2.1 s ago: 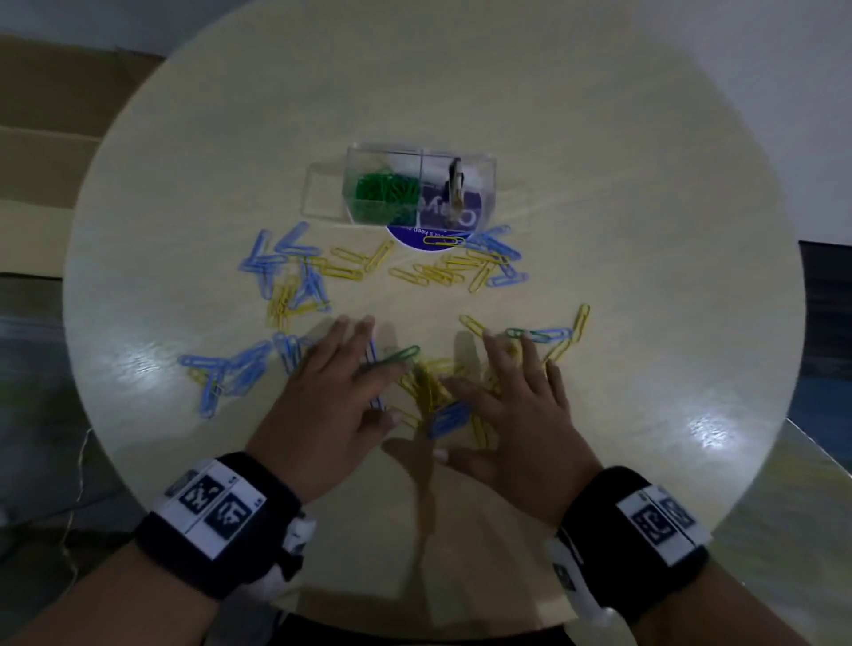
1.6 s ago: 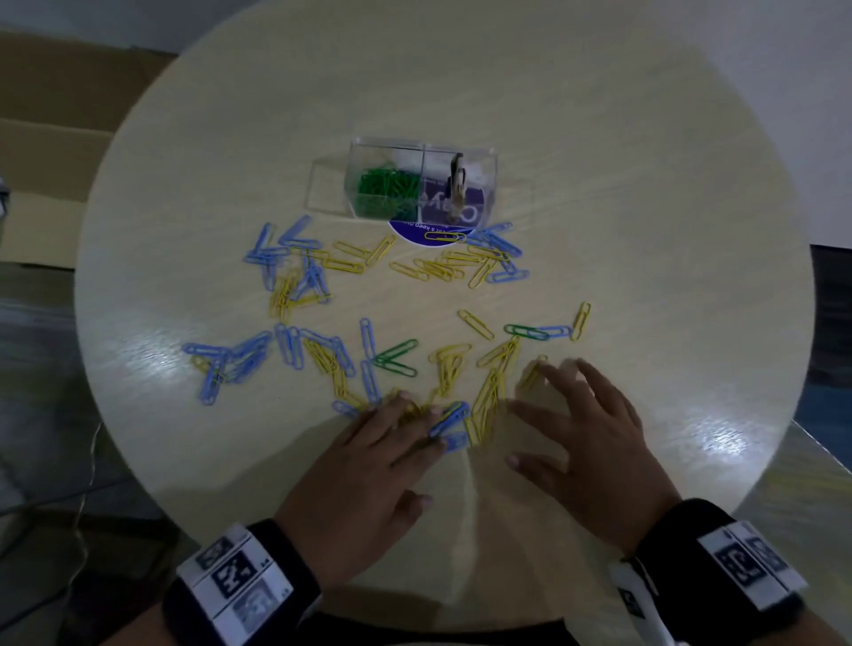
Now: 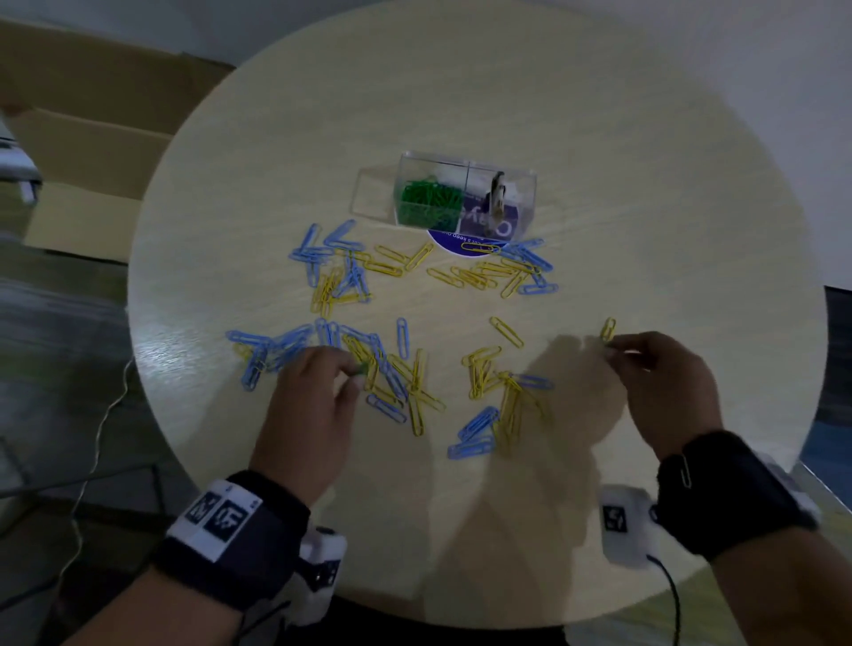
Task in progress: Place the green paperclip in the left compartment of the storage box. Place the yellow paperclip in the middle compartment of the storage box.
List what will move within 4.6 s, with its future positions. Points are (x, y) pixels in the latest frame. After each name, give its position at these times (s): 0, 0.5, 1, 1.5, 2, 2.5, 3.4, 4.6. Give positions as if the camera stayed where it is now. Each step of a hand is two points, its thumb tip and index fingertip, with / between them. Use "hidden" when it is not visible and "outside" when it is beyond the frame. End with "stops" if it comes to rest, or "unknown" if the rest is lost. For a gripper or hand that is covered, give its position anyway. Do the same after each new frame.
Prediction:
green paperclip: (359, 369) (253, 325) (328, 285) hidden hidden hidden hidden hidden
green paperclip: (359, 369) (253, 325) (329, 285) hidden hidden hidden hidden hidden
bunch of yellow paperclips: (383, 264) (383, 264) (383, 264) (383, 264) (383, 264) (395, 259) (412, 296) (413, 280)
bunch of yellow paperclips: (483, 274) (483, 274) (483, 274) (483, 274) (483, 274) (483, 274) (476, 294) (504, 295)
left hand: (358, 377)/(357, 373) (258, 337)/(257, 335) (331, 296)/(327, 295) (416, 151)/(415, 147) (416, 461)/(441, 400) (373, 302)/(398, 275) (398, 300)/(394, 292) (402, 289)/(400, 286)
right hand: (605, 352)/(608, 348) (514, 423)/(512, 419) (500, 316)/(496, 313) (477, 173)/(474, 165) (465, 404)/(464, 343) (546, 288)/(543, 251) (486, 310)/(478, 286) (493, 304)/(491, 294)

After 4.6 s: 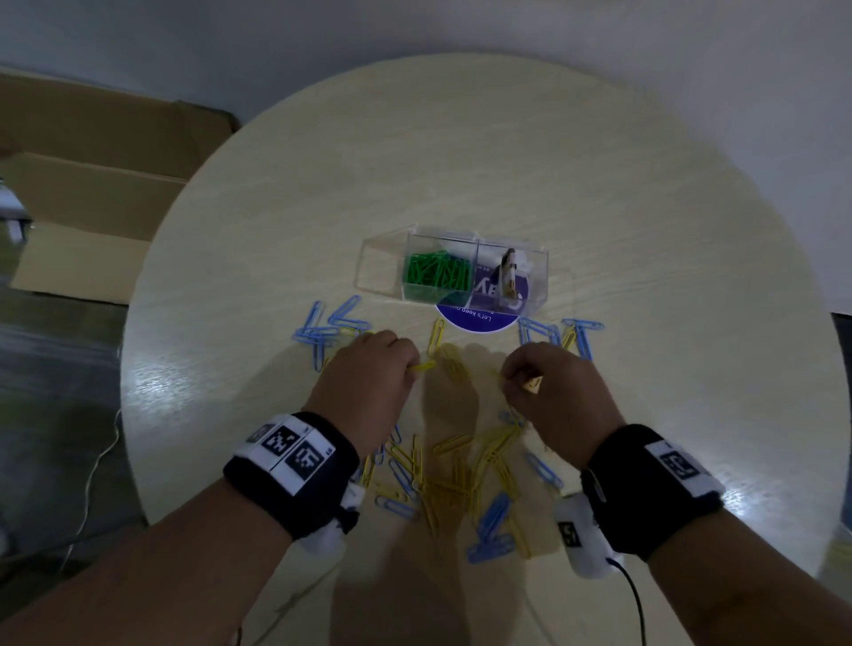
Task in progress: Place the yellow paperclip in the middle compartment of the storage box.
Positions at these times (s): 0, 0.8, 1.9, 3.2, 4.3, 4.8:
clear plastic storage box: (475, 272) (475, 272) (475, 272) (467, 286) stops
bunch of yellow paperclips: (423, 365) (452, 367) (487, 281) (487, 281) hidden hidden
bunch of yellow paperclips: (519, 382) (508, 383) (551, 272) hidden hidden hidden
left hand: (412, 376)/(410, 373) (438, 373)/(449, 352) (486, 224)/(486, 236) (421, 306)/(421, 292) (429, 303)/(428, 305) (427, 329)/(431, 339)
right hand: (508, 393)/(506, 384) (506, 394)/(494, 382) (557, 291)/(552, 282) (501, 233)/(508, 255) (513, 255)/(501, 260) (513, 271)/(505, 265)

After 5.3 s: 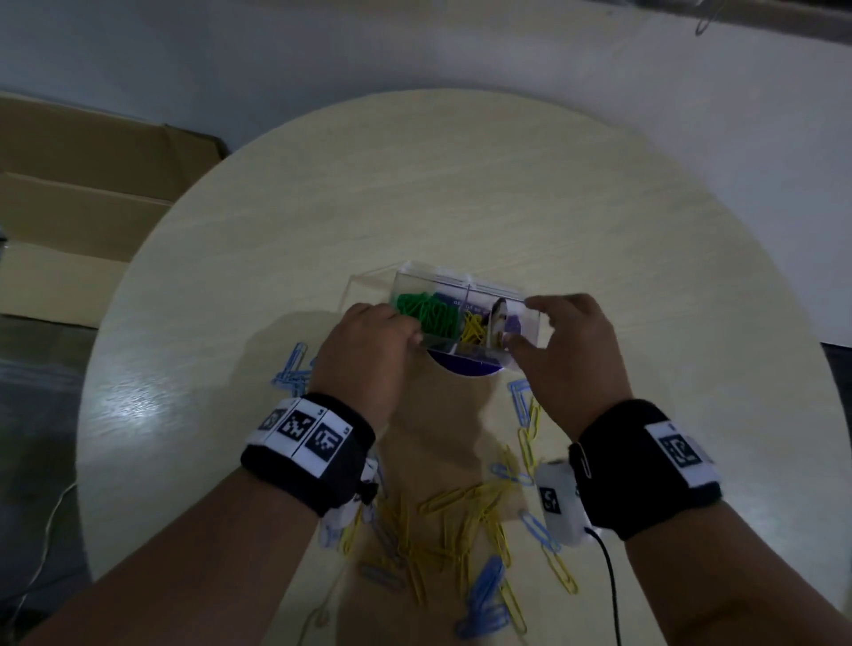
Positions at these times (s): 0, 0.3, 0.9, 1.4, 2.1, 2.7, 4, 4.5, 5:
bunch of yellow paperclips: hidden hidden (319, 429) (312, 423) (346, 371) hidden (319, 400) (333, 428) (331, 434)
left hand: (401, 346)/(409, 345) (391, 350)/(396, 326) (357, 589)/(359, 516) (294, 458)/(303, 445) (339, 382)/(339, 381) (301, 387)/(300, 385) (297, 418)/(292, 417) (314, 438)/(318, 425) (293, 456)/(291, 447)
right hand: (515, 334)/(523, 305) (522, 367)/(538, 326) (439, 616)/(445, 495) (365, 472)/(356, 430) (429, 405)/(417, 390) (401, 447)/(399, 444) (382, 435)/(390, 424) (376, 462)/(375, 442) (391, 444)/(395, 426)

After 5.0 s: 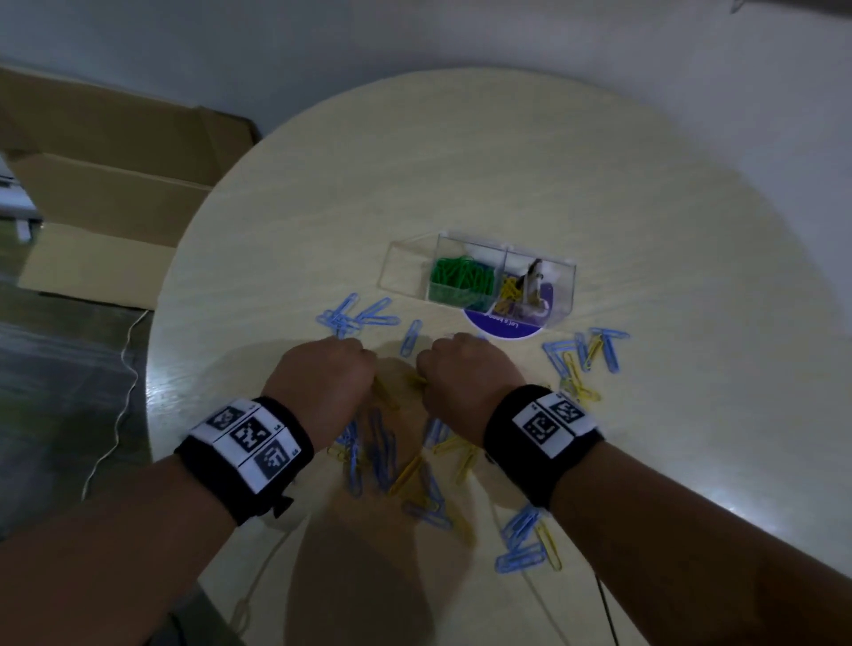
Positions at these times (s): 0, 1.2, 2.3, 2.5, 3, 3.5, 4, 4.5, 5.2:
bunch of yellow paperclips: (379, 386) (516, 288) hidden hidden hidden hidden hidden hidden hidden
bunch of yellow paperclips: hidden hidden (464, 431) (464, 431) (462, 434) (452, 441) (462, 444) (520, 264) (521, 285)
bunch of yellow paperclips: hidden hidden (534, 408) (527, 399) (547, 422) (536, 440) (559, 415) (582, 389) (549, 236)
left hand: (344, 406)/(344, 395) (437, 309)/(444, 301) (358, 399)/(383, 387) (361, 397)/(366, 394) (453, 425)/(459, 419) (436, 441)/(436, 435) (453, 453)/(450, 449) (526, 270)/(512, 274) (453, 332)/(463, 330)
right hand: (435, 396)/(438, 381) (552, 271)/(551, 268) (554, 410)/(535, 386) (537, 402)/(522, 392) (543, 437)/(534, 416) (532, 452)/(535, 449) (544, 467)/(534, 462) (582, 414)/(582, 400) (547, 229)/(556, 215)

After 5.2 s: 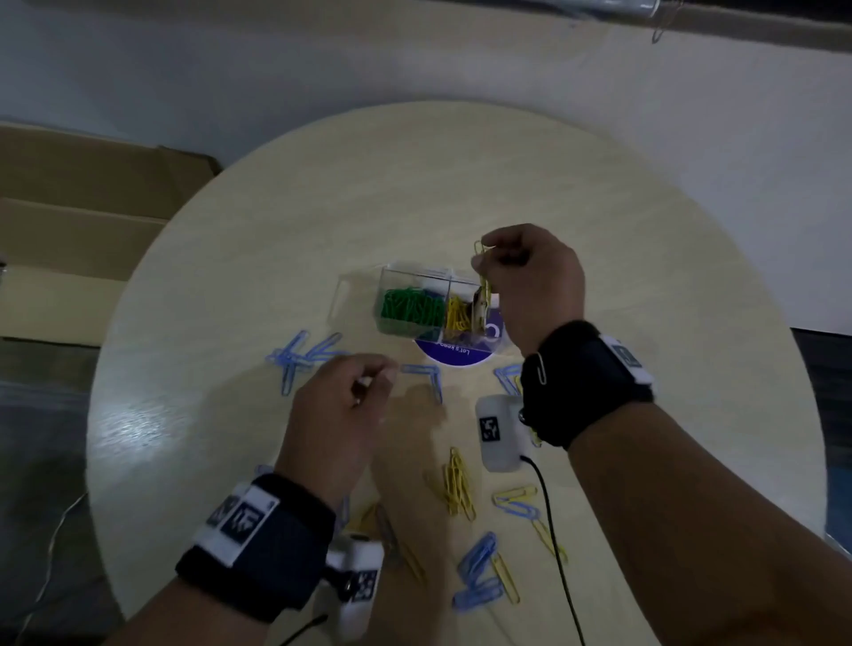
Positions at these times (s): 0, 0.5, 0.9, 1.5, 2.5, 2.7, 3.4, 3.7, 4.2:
bunch of yellow paperclips: (482, 266) (453, 326) hidden hidden hidden hidden hidden hidden hidden
bunch of yellow paperclips: (455, 484) (455, 484) (455, 484) (460, 470) (477, 498) (482, 494) (506, 278) (470, 286) (451, 331)
yellow paperclip: hidden hidden (417, 568) (382, 488) (373, 527) (379, 485) hidden hidden hidden
left hand: (390, 368)/(400, 366) (380, 521)/(392, 512) (401, 540)/(401, 501) (368, 489)/(362, 483) (352, 536)/(344, 543) (366, 512)/(352, 524) (428, 291)/(426, 290) (354, 351)/(360, 344) (297, 581)/(316, 533)
right hand: (479, 260)/(485, 246) (515, 454)/(509, 441) (489, 554)/(499, 486) (468, 487)/(469, 471) (488, 514)/(479, 503) (492, 510)/(482, 503) (496, 287)/(504, 286) (461, 287)/(475, 287) (471, 569)/(463, 530)

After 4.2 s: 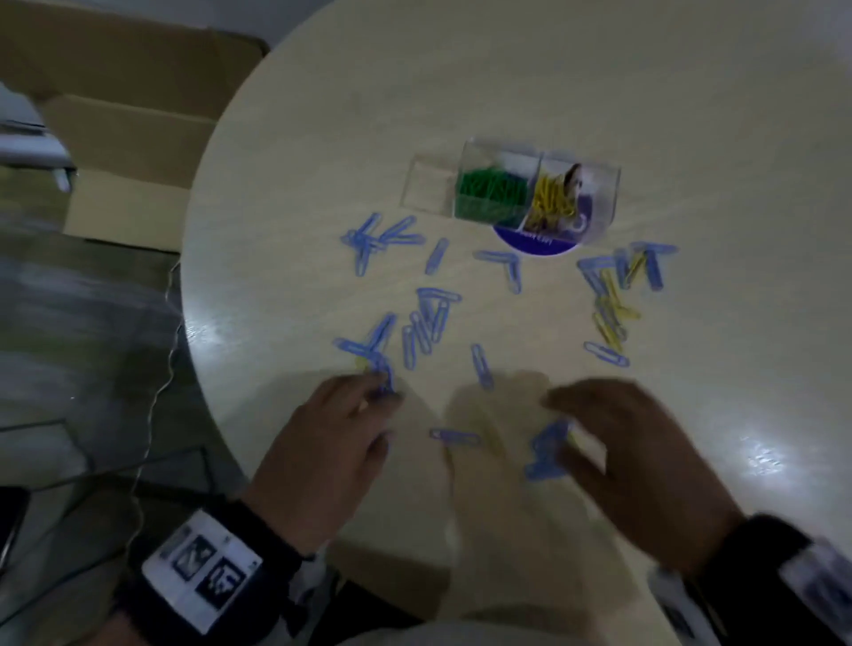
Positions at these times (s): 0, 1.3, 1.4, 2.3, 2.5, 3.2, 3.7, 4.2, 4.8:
bunch of yellow paperclips: hidden (388, 400) (390, 392) (527, 330) (557, 316) (577, 338) (545, 337) (554, 270) hidden
yellow paperclip: (635, 266) (635, 266) (635, 266) (635, 266) (635, 266) (651, 318) (652, 333) (635, 348) (597, 200)
left hand: (385, 435)/(398, 400) (379, 407)/(372, 409) (376, 402)/(366, 407) (550, 383)/(543, 384) (545, 328)/(536, 330) (556, 340)/(551, 339) (527, 339)/(540, 335) (557, 290)/(552, 287) (509, 157)/(507, 155)
right hand: (556, 437)/(547, 405) (505, 431)/(510, 429) (512, 428)/(513, 428) (634, 348)/(616, 318) (622, 394)/(609, 387) (666, 333)/(660, 334) (676, 341)/(679, 340) (649, 365)/(653, 355) (608, 208)/(618, 191)

